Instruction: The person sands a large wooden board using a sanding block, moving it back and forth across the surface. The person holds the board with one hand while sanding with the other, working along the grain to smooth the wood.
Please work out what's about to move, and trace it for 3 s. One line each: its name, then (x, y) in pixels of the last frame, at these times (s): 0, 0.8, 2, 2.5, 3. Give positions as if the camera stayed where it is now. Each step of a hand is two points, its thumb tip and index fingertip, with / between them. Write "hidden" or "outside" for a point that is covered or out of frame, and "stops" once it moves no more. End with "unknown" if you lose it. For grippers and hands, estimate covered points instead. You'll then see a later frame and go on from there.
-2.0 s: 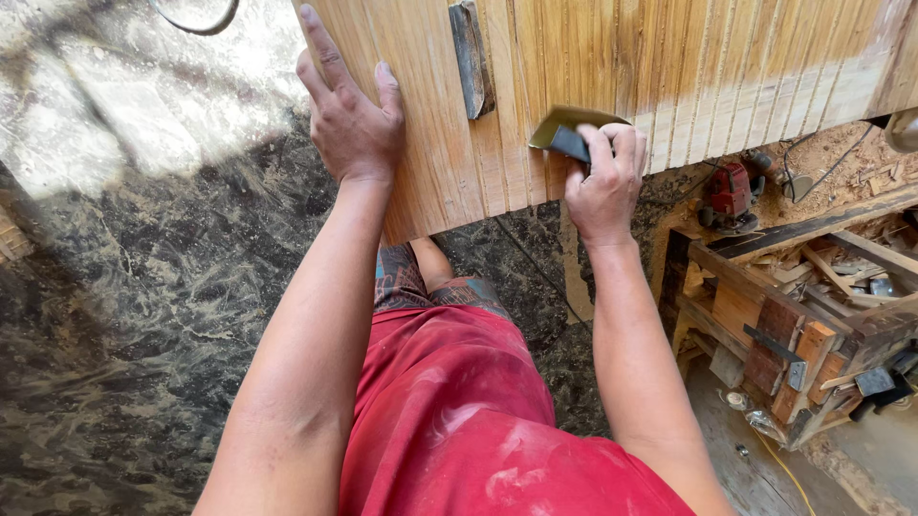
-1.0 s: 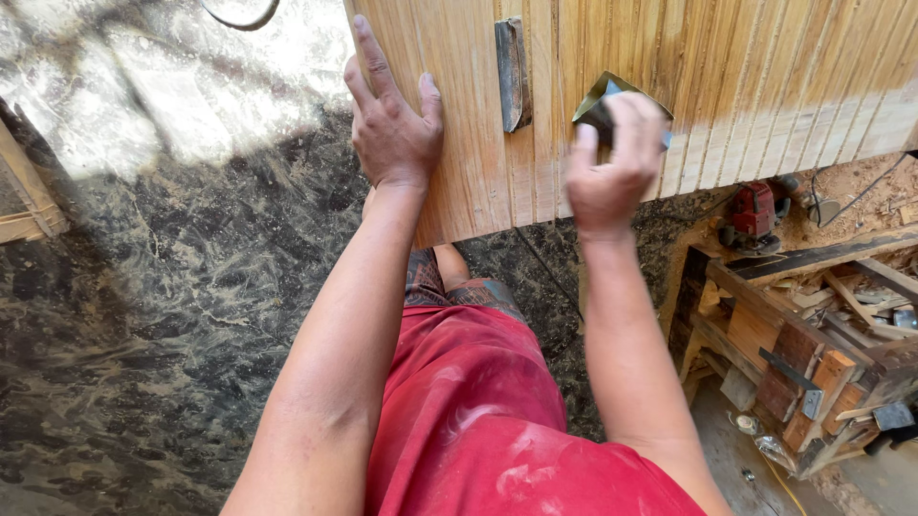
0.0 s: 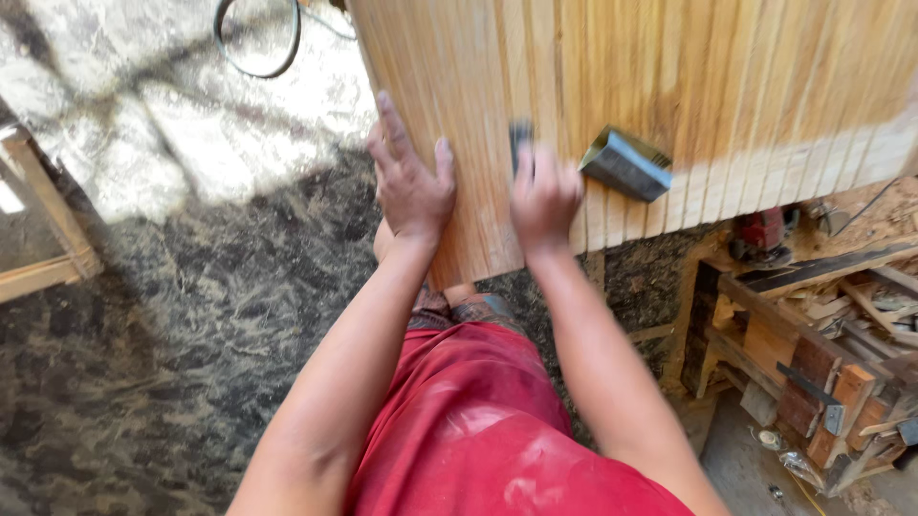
narrow dark gray sanding block: (521, 148) (506, 34) (512, 68) (508, 94) (508, 126)
left hand: (443, 140)/(379, 96) outside outside outside outside
right hand: (526, 149)/(528, 152) (509, 45)/(513, 65) (510, 50)/(512, 61) (504, 102)/(509, 115) (504, 121)/(506, 136)

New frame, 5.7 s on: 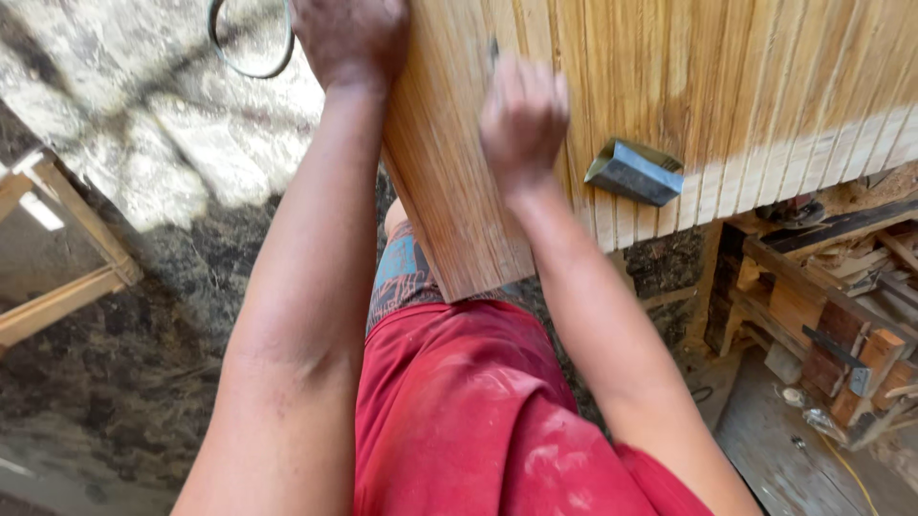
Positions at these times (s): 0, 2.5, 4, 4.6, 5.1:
narrow dark gray sanding block: (493, 57) outside outside outside outside
right hand: (503, 97)/(502, 103) outside outside outside outside

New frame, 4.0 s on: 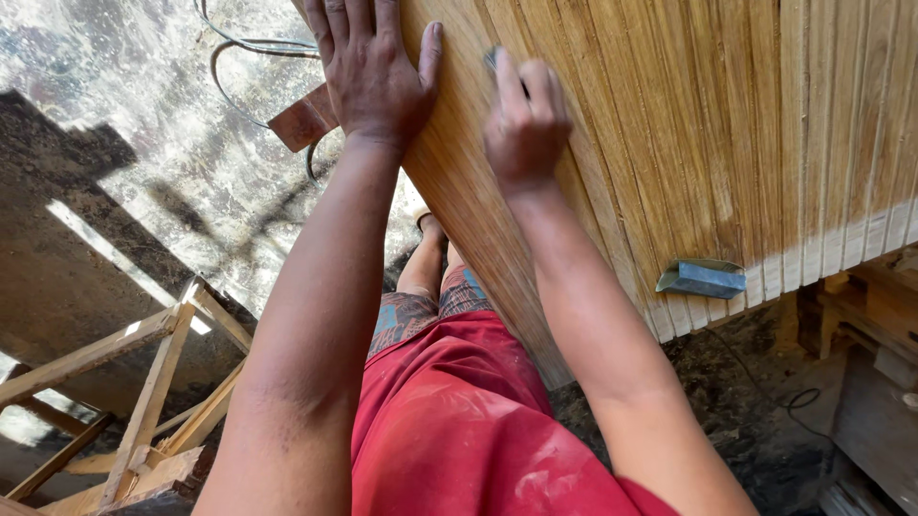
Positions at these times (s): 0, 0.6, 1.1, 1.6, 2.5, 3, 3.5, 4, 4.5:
narrow dark gray sanding block: (495, 64) (509, 48) (522, 88) (541, 128) (543, 179) (507, 79) (477, 5) outside outside
left hand: (434, 22)/outside (435, 24)/outside (436, 26)/outside (433, 34)/(395, 0) (440, 14)/outside (440, 22)/outside (438, 13)/outside (403, 10)/outside unknown
right hand: (512, 92)/(508, 63) (517, 57)/(523, 35) (530, 102)/(537, 70) (559, 144)/(555, 119) (553, 189)/(555, 171) (522, 98)/(521, 71) (492, 29)/outside outside outside

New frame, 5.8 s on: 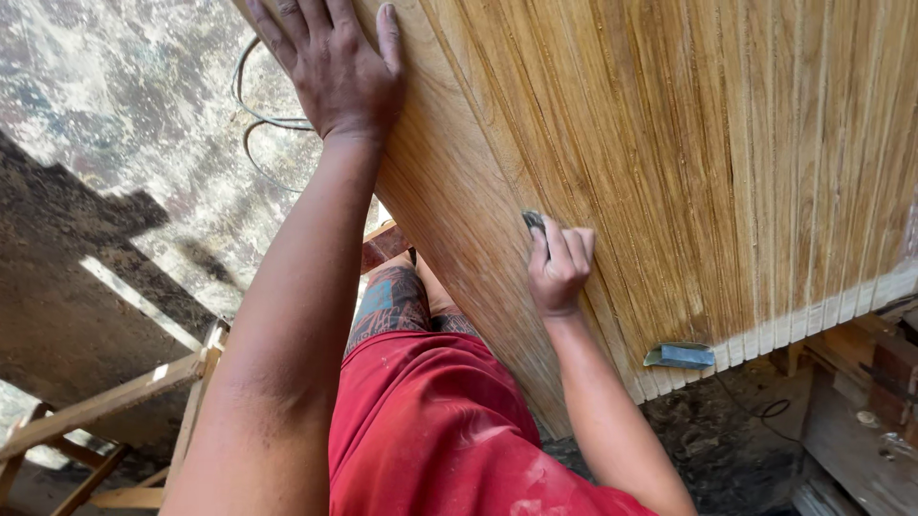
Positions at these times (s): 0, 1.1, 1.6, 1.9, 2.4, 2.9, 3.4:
narrow dark gray sanding block: (534, 224) (507, 183) (492, 162) (468, 119) (446, 78) (443, 69) (449, 56)
right hand: (533, 211)/(539, 198) (507, 169)/(505, 152) (496, 163)/(495, 148) (481, 128)/(475, 103) (458, 89)/(450, 63) (459, 70)/(449, 41) (456, 60)/(464, 20)

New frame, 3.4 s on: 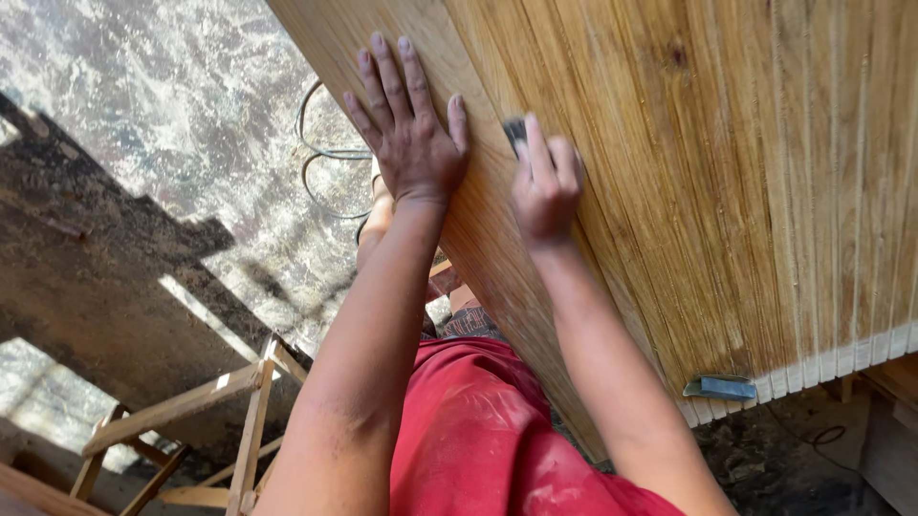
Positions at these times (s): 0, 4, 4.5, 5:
narrow dark gray sanding block: (515, 135) (485, 83) (451, 8) outside
left hand: (457, 97)/(398, 42) outside unknown
right hand: (520, 136)/(530, 107) (490, 93)/(490, 99) (455, 15)/(454, 20) outside

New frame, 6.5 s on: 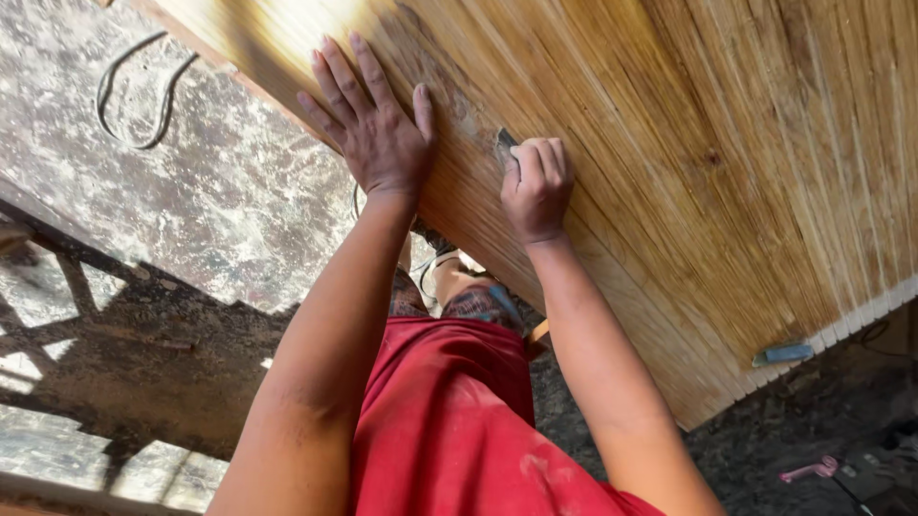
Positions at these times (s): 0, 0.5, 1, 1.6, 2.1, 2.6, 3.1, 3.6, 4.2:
narrow dark gray sanding block: (506, 143) (529, 153) (489, 111) (519, 146) (522, 166) (499, 137) (473, 103) (436, 58) outside
left hand: (422, 95)/(350, 47) (422, 88)/(350, 38) (422, 93)/(352, 47) (425, 89)/(355, 42) (423, 91)/(355, 48) (415, 87)/(342, 39) outside outside outside
right hand: (515, 164)/(520, 168) (539, 164)/(543, 168) (499, 121)/(507, 127) (521, 149)/(522, 151) (518, 161)/(522, 161) (502, 126)/(505, 130) (477, 101)/(481, 105) (436, 54)/(441, 60) outside

